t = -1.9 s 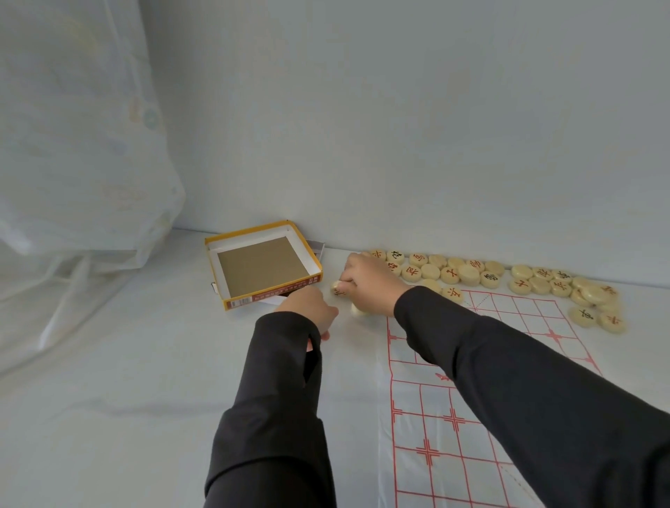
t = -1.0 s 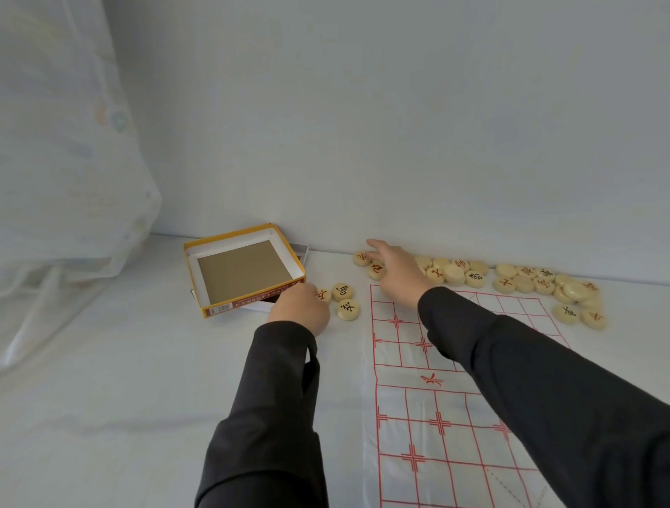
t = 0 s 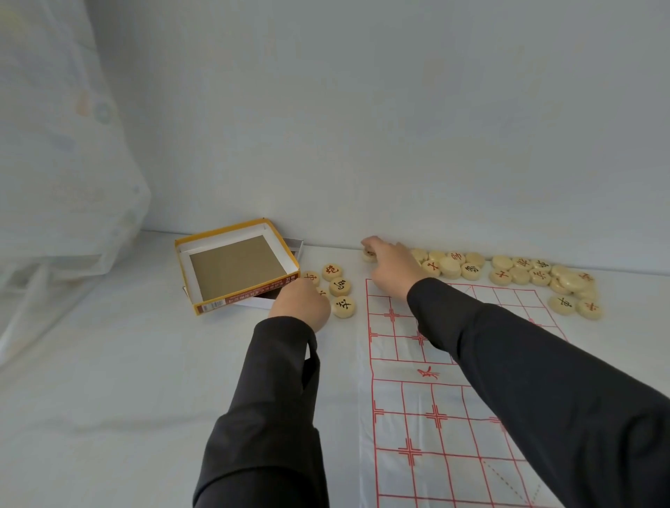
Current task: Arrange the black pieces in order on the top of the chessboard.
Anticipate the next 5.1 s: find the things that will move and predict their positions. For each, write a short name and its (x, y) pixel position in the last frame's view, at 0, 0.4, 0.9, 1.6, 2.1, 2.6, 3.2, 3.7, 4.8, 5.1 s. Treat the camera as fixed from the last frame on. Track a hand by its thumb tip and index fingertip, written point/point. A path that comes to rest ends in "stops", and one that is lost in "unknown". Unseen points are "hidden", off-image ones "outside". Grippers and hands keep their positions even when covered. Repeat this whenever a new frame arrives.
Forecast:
round wooden chess piece, black character: (370, 252) (347, 263) stops
round wooden chess piece, red character: hidden (391, 266) (341, 251) stops
round wooden chess piece, black character: hidden hidden (399, 254) (380, 245) (365, 265) stops
round wooden chess piece, red character: hidden hidden hidden hidden (389, 253) (359, 251) stops
round wooden chess piece, black character: hidden hidden hidden hidden hidden hidden (399, 270) (392, 260) (377, 257) (377, 257)
left hand: (317, 291)/(312, 292) (308, 296)/(313, 288) (310, 297)/(314, 284) (322, 300)/(314, 282) (325, 305)/(322, 278) (321, 299)/(319, 270) (327, 293)/(330, 264) (342, 287)/(336, 262) (334, 298)/(342, 281) (327, 292)/(336, 277)
right hand: (382, 267)/(362, 241) (408, 268)/(390, 248) (424, 261)/(408, 232) (377, 250)/(373, 239) (396, 243)/(383, 238) (406, 264)/(379, 238) (397, 273)/(389, 264) (382, 264)/(385, 257) (403, 256)/(379, 253) (399, 271)/(362, 261)

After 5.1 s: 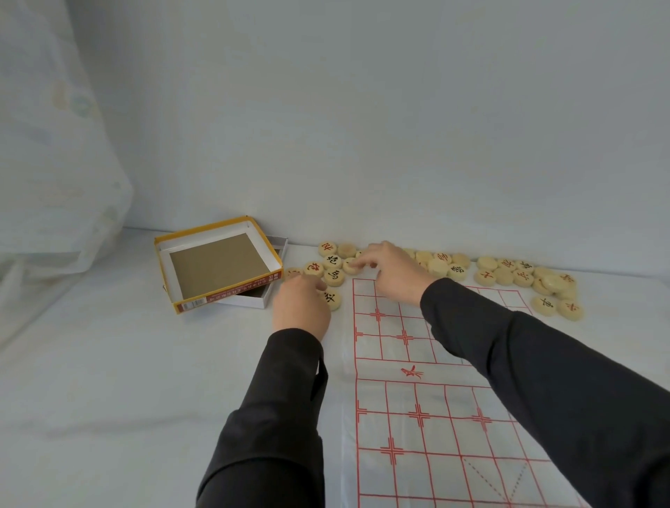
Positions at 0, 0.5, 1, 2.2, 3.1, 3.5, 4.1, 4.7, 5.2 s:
round wooden chess piece, black character: hidden (421, 289) (377, 255) stops
round wooden chess piece, black character: hidden hidden hidden hidden (427, 261) (418, 260) (409, 264) (400, 272) (400, 272)
left hand: (313, 292)/(323, 276) (336, 290)/(338, 296) (331, 289)/(336, 282) stops
right hand: (385, 271)/(349, 260) (427, 288)/(402, 281) (407, 247)/(397, 236) (406, 250)/(393, 246) (421, 253)/(425, 253) (421, 249)/(421, 253) (410, 262)/(418, 266) (429, 243)/(423, 247) (409, 249)/(415, 252)

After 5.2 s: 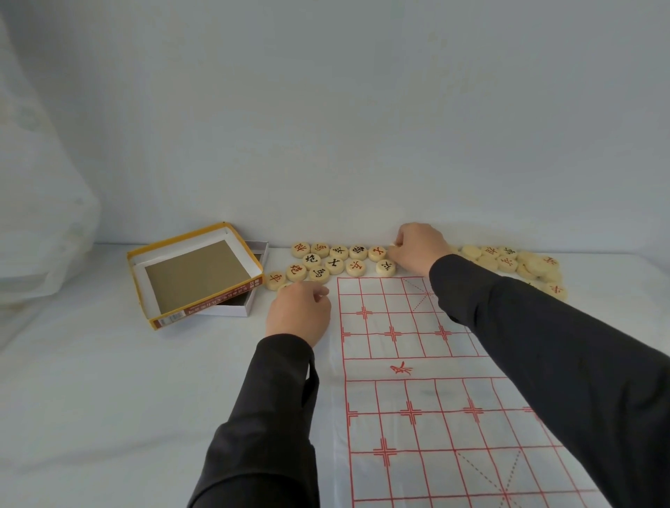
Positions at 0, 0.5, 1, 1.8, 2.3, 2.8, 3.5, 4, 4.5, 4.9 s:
round wooden chess piece, black character: (385, 267) (385, 267) (385, 267) (385, 267) (385, 267) (373, 276) stops
round wooden chess piece, black character: hidden (423, 262) (412, 251) (408, 261) stops
round wooden chess piece, red character: hidden hidden hidden (434, 250) (426, 250) (418, 249) stops
round wooden chess piece, red character: hidden hidden hidden hidden hidden (468, 266) (434, 264) stops
round wooden chess piece, black character: hidden hidden hidden hidden hidden hidden hidden (451, 247) (427, 249) (427, 249)
left hand: (319, 291)/(325, 281) (319, 291)/(325, 282) (320, 290)/(325, 280) (323, 291)/(327, 280) (327, 290)/(333, 279) (379, 286)/(387, 277) (383, 282)/(388, 266) (390, 287)/(392, 271) (400, 290)/(402, 276) (407, 295)/(407, 283)
right hand: (392, 243)/(399, 247) (418, 251)/(414, 247) (411, 246)/(407, 248) (420, 267)/(441, 261) (440, 263)/(420, 243) (481, 277)/(461, 252) (426, 244)/(443, 246) (461, 245)/(453, 251) (490, 248)/(471, 225) (498, 257)/(486, 245)

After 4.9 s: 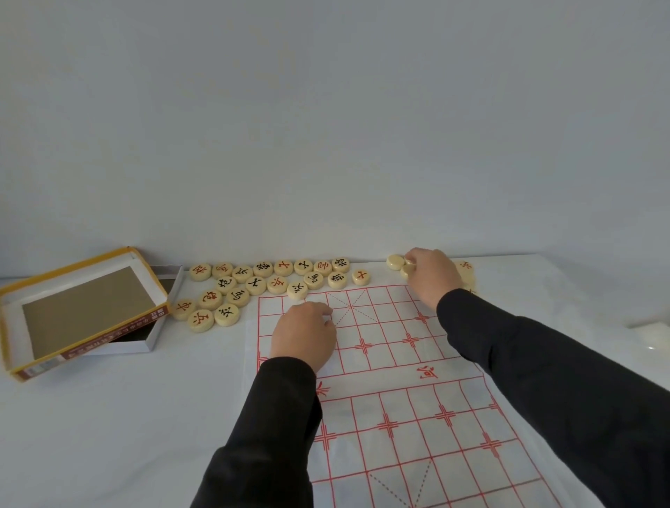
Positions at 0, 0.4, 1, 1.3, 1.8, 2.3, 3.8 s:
round wooden chess piece, red character: (396, 262) (388, 261) (359, 260) (359, 263) (359, 263) (356, 264) (353, 264)
left hand: (327, 311)/(329, 298) (327, 313)/(329, 299) (330, 318)/(334, 304) (330, 319)/(333, 304) (331, 318)/(334, 303) (330, 319)/(334, 304) (378, 352)/(353, 295)
right hand: (416, 265)/(406, 255) (390, 270)/(398, 265) (387, 260)/(380, 262) (383, 262)/(387, 258) (382, 246)/(379, 250) (350, 267)/(362, 260) (393, 263)/(386, 250)

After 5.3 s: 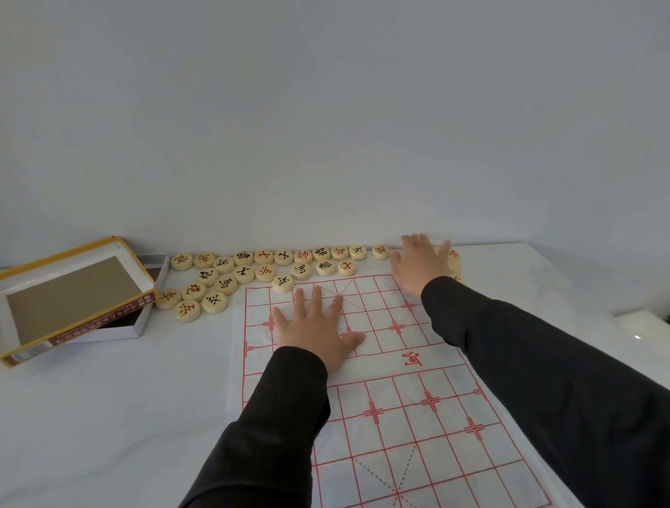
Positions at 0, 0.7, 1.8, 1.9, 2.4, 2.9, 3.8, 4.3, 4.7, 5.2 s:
left hand: (362, 331)/(339, 288) (361, 329)/(339, 288) (361, 328)/(339, 288) (361, 328)/(339, 288) (361, 327)/(339, 286) (361, 327)/(339, 286) (361, 327)/(338, 286) (361, 327)/(339, 287) (361, 326)/(339, 286) (348, 333)/(318, 291)
right hand: (397, 252)/(405, 239) (404, 262)/(411, 245) (422, 239)/(418, 237) (430, 239)/(423, 237) (426, 248)/(428, 248) (441, 231)/(443, 244) (437, 271)/(440, 266) (455, 270)/(451, 274) (421, 268)/(441, 252) (365, 309)/(376, 275)

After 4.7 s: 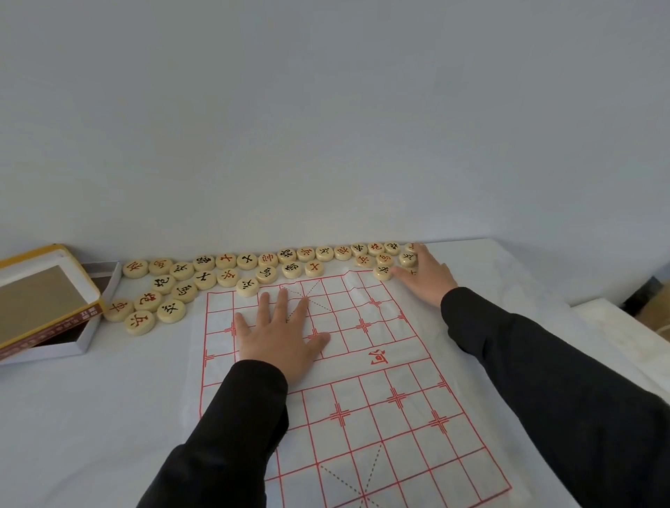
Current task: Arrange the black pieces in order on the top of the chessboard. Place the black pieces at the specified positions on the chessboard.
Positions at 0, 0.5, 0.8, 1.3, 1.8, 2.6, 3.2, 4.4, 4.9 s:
round wooden chess piece, black soldier character: (383, 271) (383, 271) (383, 271) (383, 271) (344, 333) (285, 427) stops
left hand: (327, 329)/(305, 288) (314, 337)/(283, 295) (283, 342)/(251, 302) (297, 343)/(273, 299) (322, 357)/(295, 306) (234, 438)/(220, 366) (241, 408)/(228, 350) (258, 412)/(234, 351) (251, 422)/(229, 356)
right hand: (390, 267)/(409, 249) (331, 311)/(343, 276) (323, 324)/(344, 290) (356, 328)/(374, 301) (381, 263)/(384, 257) (266, 438)/(286, 433) (281, 349)/(298, 324) (267, 316)/(278, 282) (274, 361)/(288, 310)

